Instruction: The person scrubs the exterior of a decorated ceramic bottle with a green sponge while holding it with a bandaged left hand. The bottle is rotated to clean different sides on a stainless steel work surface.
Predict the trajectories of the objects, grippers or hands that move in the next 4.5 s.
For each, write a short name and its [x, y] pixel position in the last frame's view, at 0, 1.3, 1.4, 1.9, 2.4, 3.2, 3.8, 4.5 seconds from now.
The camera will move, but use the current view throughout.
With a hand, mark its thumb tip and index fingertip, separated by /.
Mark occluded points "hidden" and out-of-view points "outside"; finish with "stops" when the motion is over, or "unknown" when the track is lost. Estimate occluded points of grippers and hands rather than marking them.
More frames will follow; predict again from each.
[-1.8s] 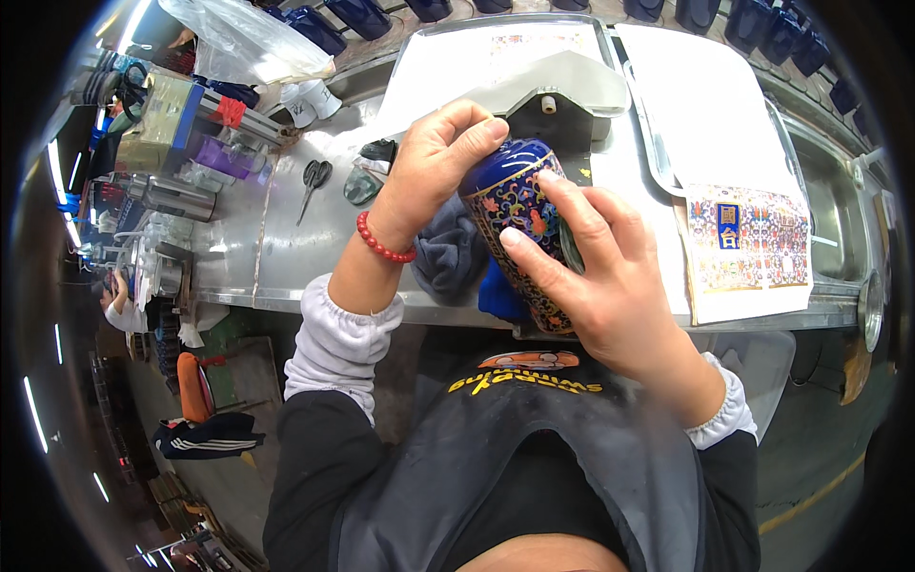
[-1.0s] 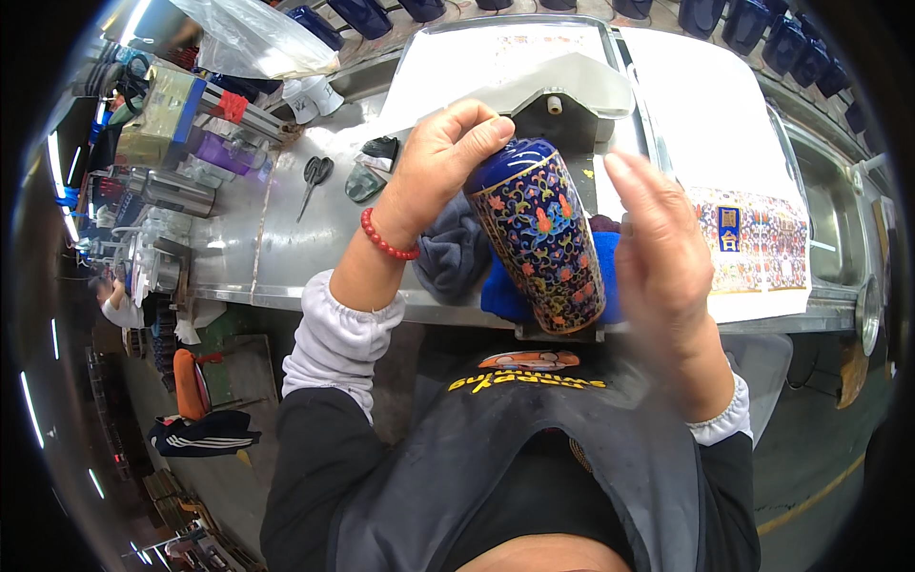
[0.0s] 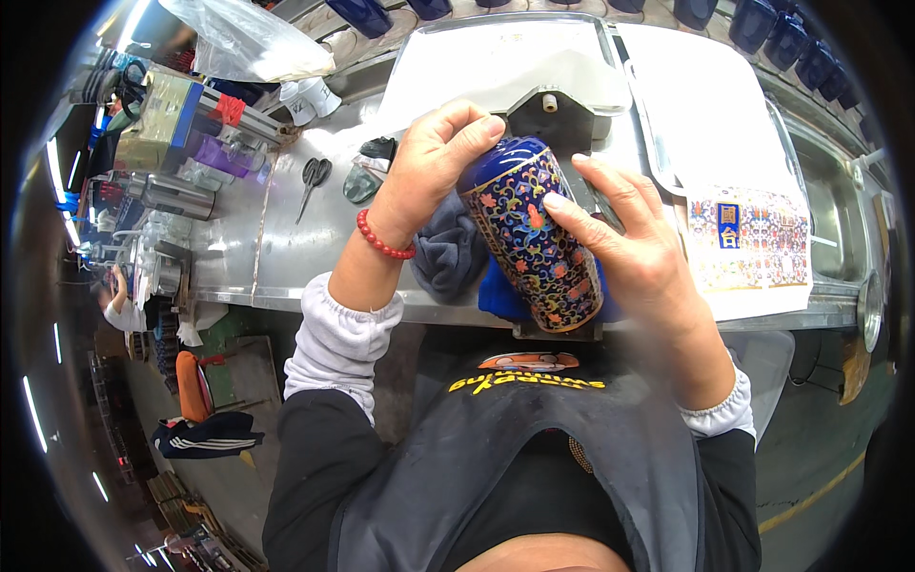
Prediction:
flat green scraper: [606, 209] [596, 222] [596, 224] [593, 224] [596, 221] [568, 208] [569, 181] hidden
left hand: [495, 121]/[502, 139] [493, 122]/[498, 142] [493, 122]/[497, 142] [491, 128]/[496, 139] [493, 123]/[497, 140] [492, 124]/[499, 140] [484, 123]/[490, 140] [474, 117]/[474, 134]
right hand: [591, 243]/[555, 200] [575, 258]/[538, 214] [571, 263]/[539, 218] [573, 261]/[537, 218] [577, 234]/[572, 172] [568, 194]/[564, 154] [578, 197]/[567, 163] [614, 278]/[607, 218]

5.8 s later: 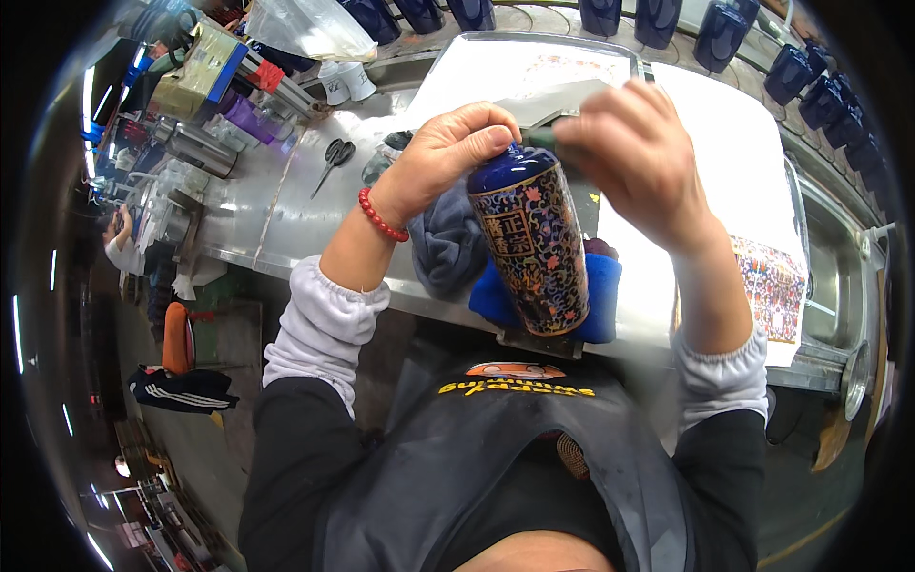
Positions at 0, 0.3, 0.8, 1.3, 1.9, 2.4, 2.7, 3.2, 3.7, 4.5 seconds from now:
blue ceramic bottle with floral pattern: [530, 237] [539, 228] [554, 223] [560, 228] [563, 218] [563, 217] [562, 216] [563, 217] [565, 207] [566, 208]
flat green scraper: [543, 139] [626, 272] hidden hidden hidden hidden hidden hidden hidden hidden
left hand: [506, 134]/[519, 141] [525, 121]/[542, 134] [542, 106]/[560, 126] [555, 107]/[568, 127] [569, 160]/[548, 131] [577, 159]/[554, 132] [577, 159]/[555, 134] [576, 163]/[556, 141] [565, 221]/[586, 172] [555, 233]/[578, 190]
right hand: [552, 165]/[544, 144] [628, 284]/[614, 255] [575, 311]/[586, 254] [572, 318]/[588, 260] [563, 308]/[588, 239] [575, 245]/[584, 185] [577, 240]/[584, 182] [580, 239]/[595, 179] [615, 237]/[634, 186] [633, 243]/[656, 198]

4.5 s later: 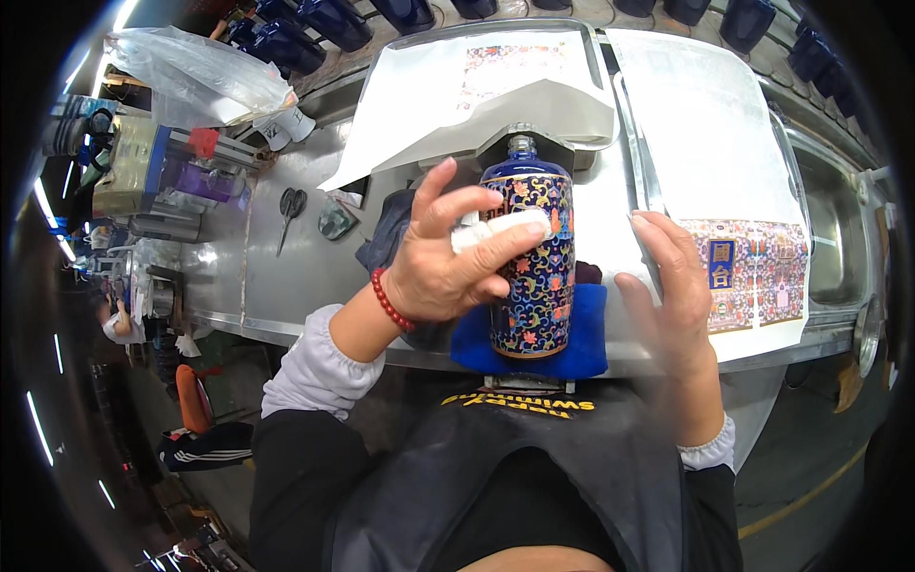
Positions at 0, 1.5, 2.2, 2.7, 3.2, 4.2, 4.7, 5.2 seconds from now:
flat green scraper: hidden [563, 133] [609, 181] [534, 267] [613, 234] [598, 233] [625, 210] [617, 216]
left hand: [520, 293]/[542, 228] [482, 215]/[473, 153] [510, 227]/[514, 171] [529, 358]/[484, 258] [527, 344]/[475, 252] [523, 366]/[478, 252] [512, 292]/[531, 220] [514, 294]/[537, 234]
right hand: [615, 271]/[635, 218] [554, 131]/[554, 109] [599, 168]/[604, 151] [557, 278]/[538, 266] [598, 242]/[595, 215] [583, 249]/[539, 222] [617, 241]/[588, 211] [632, 233]/[618, 200]

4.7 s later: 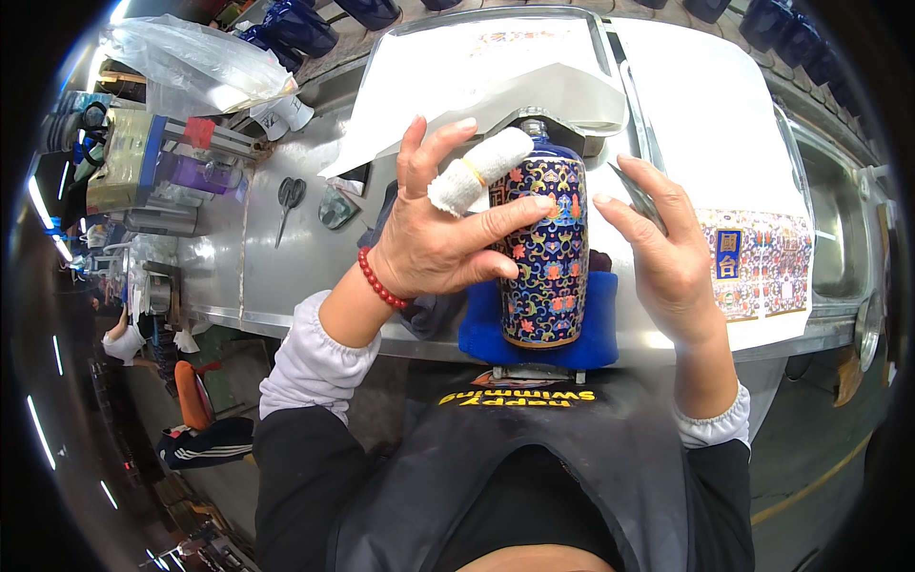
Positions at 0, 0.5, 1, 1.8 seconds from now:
flat green scraper: [638, 197] [629, 203] [654, 230] [648, 250]
left hand: [524, 280]/[542, 206] [526, 282]/[548, 220] [528, 293]/[552, 234] [530, 254]/[545, 203]
right hand: [629, 228]/[601, 197] [644, 221]/[632, 186] [658, 231]/[667, 180] [652, 237]/[664, 206]

